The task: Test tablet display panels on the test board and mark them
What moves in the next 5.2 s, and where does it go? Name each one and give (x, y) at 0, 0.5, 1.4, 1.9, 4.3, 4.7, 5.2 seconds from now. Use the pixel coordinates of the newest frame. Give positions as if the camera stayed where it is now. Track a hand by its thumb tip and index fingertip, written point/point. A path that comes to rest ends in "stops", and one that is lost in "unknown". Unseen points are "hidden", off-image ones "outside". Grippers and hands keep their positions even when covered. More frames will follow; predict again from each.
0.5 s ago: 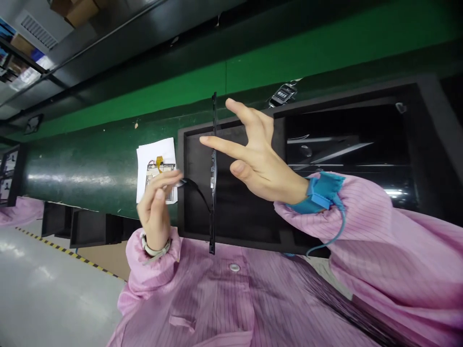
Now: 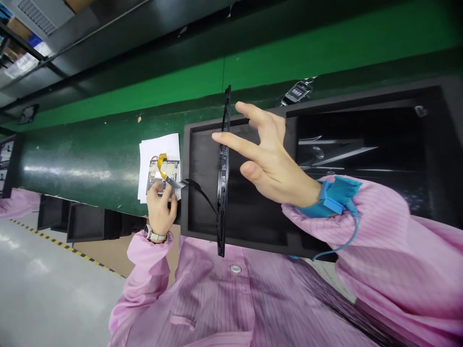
tablet display panel: (224, 173) (232, 173) (201, 53) stops
tablet display panel: (362, 159) (362, 159) (362, 159) (362, 159) (378, 171) (384, 172) (459, 140)
left hand: (172, 195)/(174, 184) (175, 197)/(175, 183) (176, 179)/(176, 181) (178, 178)/(180, 181) (251, 144)/(249, 119) (240, 161)/(247, 138) (244, 164)/(249, 142)
right hand: (228, 162)/(208, 139) (238, 172)/(218, 138) (201, 188)/(202, 181) (186, 180)/(184, 183) (310, 190)/(310, 155) (317, 190)/(359, 154) outside/(453, 163)

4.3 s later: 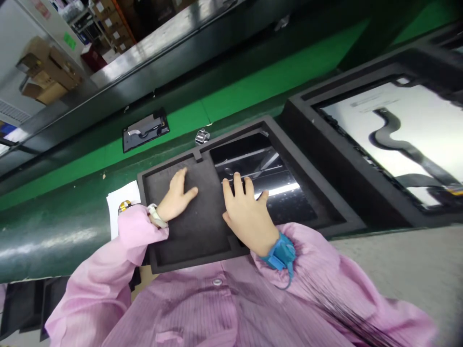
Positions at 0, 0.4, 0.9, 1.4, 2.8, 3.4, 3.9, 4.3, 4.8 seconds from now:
tablet display panel: (262, 181) (264, 182) (270, 160) (272, 151) (181, 207) (185, 204) stops
left hand: (191, 180)/(185, 163) (192, 193)/(190, 175) (195, 195)/(193, 178) (190, 193)/(190, 176) (123, 191)/(132, 189) (147, 205)/(152, 209) (151, 213)/(155, 218) (155, 212)/(155, 220) (156, 213)/(154, 220)
right hand: (234, 205)/(226, 179) (238, 203)/(248, 173) (280, 189)/(277, 171) (303, 179)/(295, 165) (173, 203)/(168, 178) (154, 218)/(167, 221) (157, 216)/(165, 220) stops

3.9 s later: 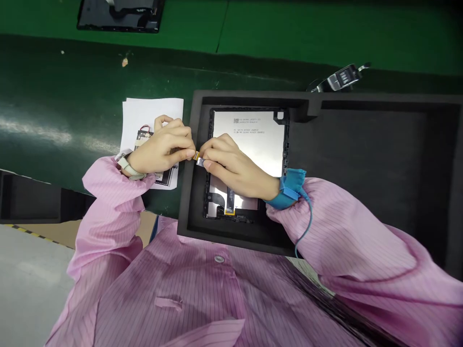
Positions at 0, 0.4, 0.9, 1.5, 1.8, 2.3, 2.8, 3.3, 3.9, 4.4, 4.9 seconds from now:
tablet display panel: (246, 162) (246, 162) (246, 162) (246, 162) (246, 162) (246, 162) (246, 162) (246, 162) (247, 158) (259, 161) (181, 160)
left hand: (201, 153)/(187, 161) (200, 154)/(188, 164) (202, 155)/(187, 164) (207, 158)/(187, 165) (208, 160)/(186, 164) (203, 157)/(189, 158) (150, 167)/(154, 162) (160, 181)/(168, 163) (208, 207)/(212, 190) (160, 162)/(180, 113) (160, 139)/(170, 134)
right hand: (202, 162)/(206, 171) (202, 161)/(205, 170) (202, 160)/(204, 169) (201, 161)/(205, 170) (201, 161)/(203, 169) (198, 158)/(199, 167) (285, 186)/(285, 157) (281, 199)/(291, 169) (275, 203)/(281, 173) (255, 303)/(244, 180) (184, 267)/(176, 190)

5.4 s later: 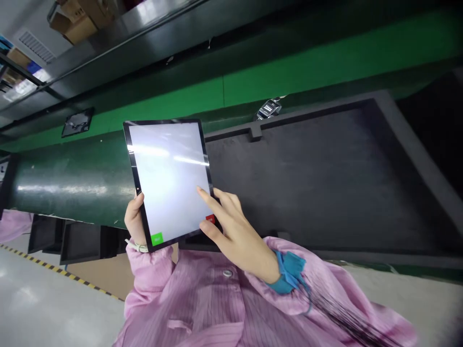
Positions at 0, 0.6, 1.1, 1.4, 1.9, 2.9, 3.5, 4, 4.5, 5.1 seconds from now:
tablet display panel: (171, 183) (182, 180) (182, 182) (190, 184) (187, 186) (194, 189) hidden hidden (191, 178) (189, 174)
clear protective film: hidden hidden hidden hidden hidden (195, 223) (196, 249) (176, 222) (186, 169) (192, 152)
left hand: (143, 191)/(148, 192) (151, 200)/(155, 203) (154, 202)/(164, 197) (159, 203)/(170, 193) (155, 204)/(160, 193) (158, 212)/(165, 201) unknown
right hand: (198, 222)/(196, 187) (198, 221)/(211, 164) (189, 221)/(196, 169) (175, 225)/(171, 163) (191, 215)/(189, 196) (253, 259)/(254, 278) (267, 270)/(271, 305) (238, 229)/(245, 247) (161, 121)/(170, 134) (197, 104)/(199, 112)

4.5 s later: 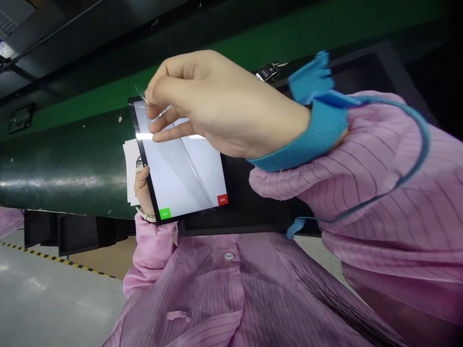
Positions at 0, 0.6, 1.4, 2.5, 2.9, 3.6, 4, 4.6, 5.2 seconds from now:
tablet display panel: (184, 162) (182, 158) (181, 157) (187, 159) (182, 163) (202, 163) (204, 163) (212, 164) (218, 169)
clear protective film: (177, 149) (184, 130) (238, 165) hidden hidden hidden hidden hidden hidden
left hand: (147, 164)/(153, 151) (151, 166)/(150, 158) (136, 163)/(158, 151) (134, 169)/(164, 162) (139, 164)/(173, 154) (202, 157)/(205, 134) (158, 199)/(159, 184) (159, 199)/(162, 182) (153, 185)/(147, 169)
right hand: (143, 91)/(153, 104) (186, 66)/(190, 74) (241, 126)/(255, 136) (194, 156)/(206, 73) (181, 180)/(167, 175) (200, 143)/(174, 132) (207, 148)/(180, 131) (203, 150)/(190, 131) (239, 160)/(228, 133)

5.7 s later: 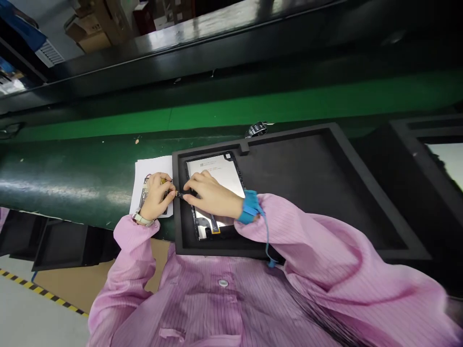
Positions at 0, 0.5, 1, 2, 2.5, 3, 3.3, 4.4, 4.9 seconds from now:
tablet display panel: (214, 195) (214, 195) (212, 196) (208, 209) (185, 148) (171, 111) stops
black foam tray: (264, 193) (264, 193) (264, 193) (264, 193) (264, 193) (271, 202) (251, 169) hidden hidden
left hand: (174, 190)/(174, 193) (175, 190)/(176, 195) (173, 202)/(168, 186) (192, 197)/(192, 195) unknown
right hand: (186, 195)/(186, 193) (179, 193)/(182, 200) (223, 176)/(228, 168) (249, 195)/(238, 168) (263, 252)/(252, 227) (279, 260)/(258, 255) (271, 295)/(254, 299) (221, 242)/(219, 232) (211, 240)/(211, 229)

